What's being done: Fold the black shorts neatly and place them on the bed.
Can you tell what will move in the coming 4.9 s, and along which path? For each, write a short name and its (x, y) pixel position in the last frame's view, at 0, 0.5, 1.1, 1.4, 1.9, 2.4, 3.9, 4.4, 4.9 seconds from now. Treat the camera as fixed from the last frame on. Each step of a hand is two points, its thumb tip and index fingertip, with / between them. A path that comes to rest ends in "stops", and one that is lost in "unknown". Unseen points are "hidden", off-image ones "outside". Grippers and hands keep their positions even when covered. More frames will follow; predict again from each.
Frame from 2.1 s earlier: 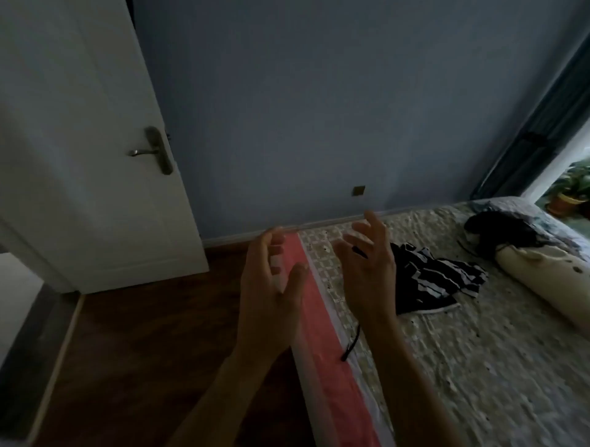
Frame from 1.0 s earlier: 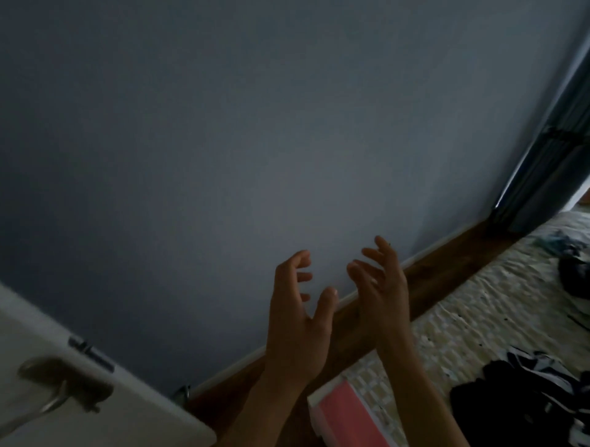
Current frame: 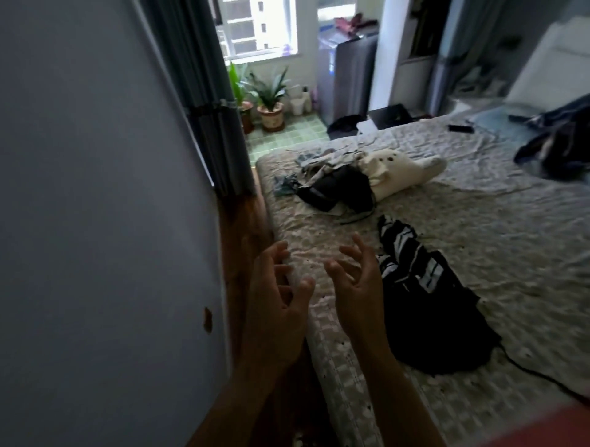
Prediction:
black shorts: (442, 327) (442, 327) (442, 327) (442, 327) (442, 327) (442, 327) (426, 329) (418, 295) (409, 192)
left hand: (310, 272)/(294, 241) (318, 153)/(312, 134) (326, 124)/(332, 111) (344, 133)/(353, 123) (359, 164)/(367, 158) (361, 202)/(369, 198) (390, 233)/(396, 232) (404, 246)/(405, 249) (417, 167)/(424, 178)
right hand: (330, 259)/(352, 231) (330, 150)/(351, 140) (331, 124)/(354, 132) (351, 147)/(373, 159) (362, 193)/(381, 201) (369, 245)/(377, 246) (411, 295)/(447, 314) (430, 278)/(443, 279) (398, 166)/(433, 179)

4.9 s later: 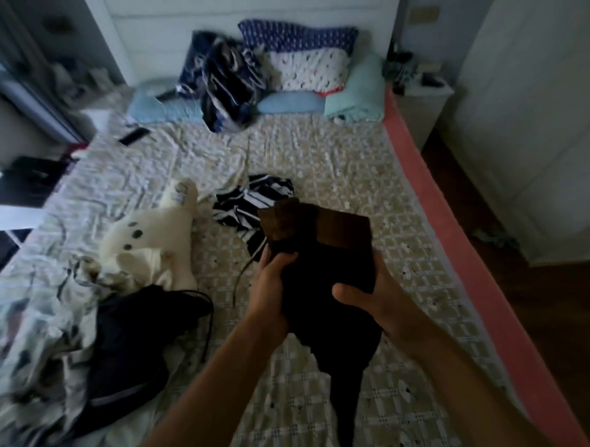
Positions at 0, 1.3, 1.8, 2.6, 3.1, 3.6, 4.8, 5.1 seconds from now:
black shorts: (327, 286) hidden (248, 229) (263, 334) (264, 276) (282, 291) (289, 377) (324, 381)

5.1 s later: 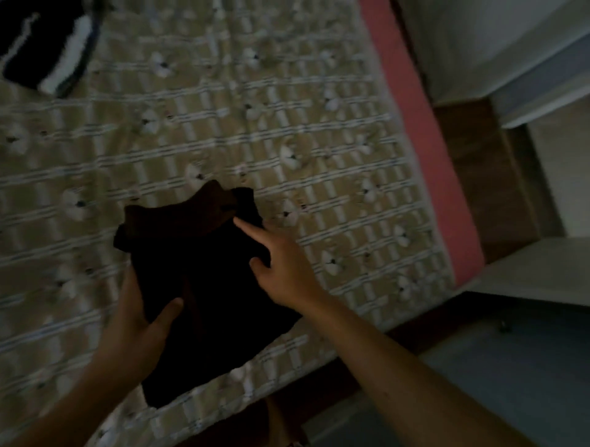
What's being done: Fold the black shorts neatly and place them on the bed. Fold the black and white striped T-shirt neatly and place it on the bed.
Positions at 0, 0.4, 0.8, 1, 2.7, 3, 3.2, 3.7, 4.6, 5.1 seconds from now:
black shorts: (207, 290) (399, 239) (412, 242) (354, 213) (354, 213) (354, 213) (354, 213) (354, 213) hidden hidden
black and white striped T-shirt: (48, 41) hidden hidden hidden hidden (119, 139) (138, 180) (179, 185) hidden hidden
left hand: (183, 291)/(154, 237) (379, 251)/(361, 205) (408, 270)/(403, 218) (396, 268)/(386, 224) outside (40, 204)/(24, 154) (102, 255)/(141, 233) outside unknown
right hand: (253, 253)/(235, 214) (428, 230)/(431, 192) (416, 243)/(431, 216) (409, 245)/(424, 222) unknown

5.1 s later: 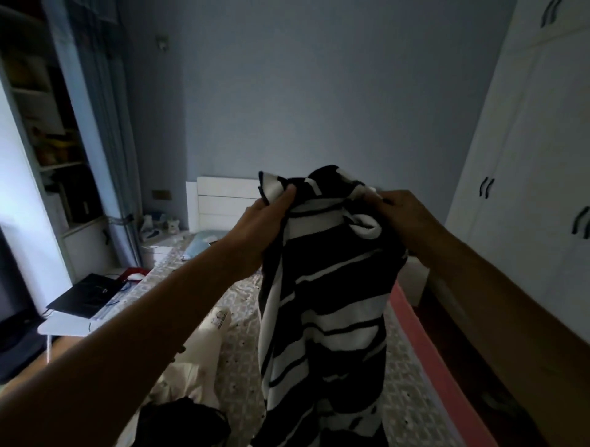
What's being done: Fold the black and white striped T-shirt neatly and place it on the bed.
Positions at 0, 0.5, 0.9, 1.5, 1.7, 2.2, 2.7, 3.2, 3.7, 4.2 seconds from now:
black and white striped T-shirt: (327, 304) (292, 338) (306, 330) (316, 316) (320, 310) (334, 296) (335, 303) (347, 306) (335, 312) (332, 352)
left hand: (295, 186)/(306, 195) (339, 193)/(350, 194) (333, 218)/(328, 216) (258, 174)/(268, 177) (249, 171)/(257, 180) (267, 205)/(253, 186) (252, 166)/(245, 162) (230, 162)/(232, 174) (248, 219)/(234, 223) (222, 272)/(222, 278)
right hand: (356, 190)/(361, 215) (314, 245)/(317, 226) (322, 206)/(318, 207) (426, 231)/(410, 222) (423, 208)/(417, 196) (430, 199)/(429, 206) (458, 210)/(436, 217) (465, 209)/(466, 223) (459, 214)/(459, 229) (460, 312)/(452, 320)

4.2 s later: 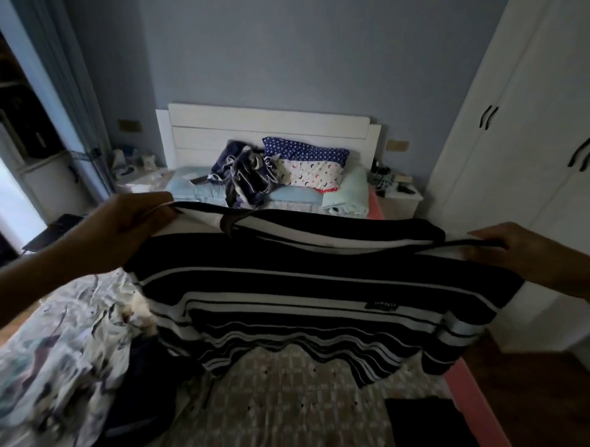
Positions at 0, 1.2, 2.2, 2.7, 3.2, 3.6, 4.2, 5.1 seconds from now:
black and white striped T-shirt: (313, 295) (290, 366) (300, 362) (306, 360) (303, 362) (301, 359) (290, 366) (288, 365)
left hand: (175, 206)/(181, 214) (247, 303)/(243, 310) (339, 349)/(338, 334) (348, 332)/(348, 322) (350, 337)/(351, 325) (352, 358)/(342, 339) (307, 335)/(296, 329) (317, 352)/(301, 328)
right hand: (463, 248)/(450, 257) (324, 305)/(327, 305) (394, 339)/(396, 340) (380, 351)/(387, 332) (384, 362)/(388, 343) (358, 334)/(367, 309) (336, 351)/(344, 336) (323, 340)/(328, 328)

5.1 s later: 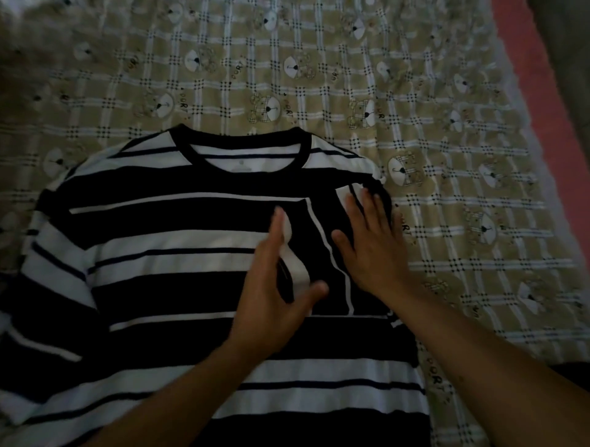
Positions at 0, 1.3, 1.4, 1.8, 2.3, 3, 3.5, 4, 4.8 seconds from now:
black and white striped T-shirt: (240, 300) (213, 296) (205, 295) (200, 296) (179, 296) (237, 294) (242, 288) (248, 292) outside
left hand: (324, 278)/(278, 207) (53, 264)/(63, 254) (13, 239)/(28, 222) outside (28, 136)/(66, 159) (132, 189)/(113, 193) (199, 211)/(199, 204) (170, 202)/(161, 185) outside
right hand: (338, 228)/(350, 195) (129, 278)/(139, 231) (135, 283)/(141, 233) (135, 282)/(146, 235) (162, 221)/(130, 229) (151, 315)/(173, 257) (289, 206)/(292, 197) (313, 193)/(324, 181) outside

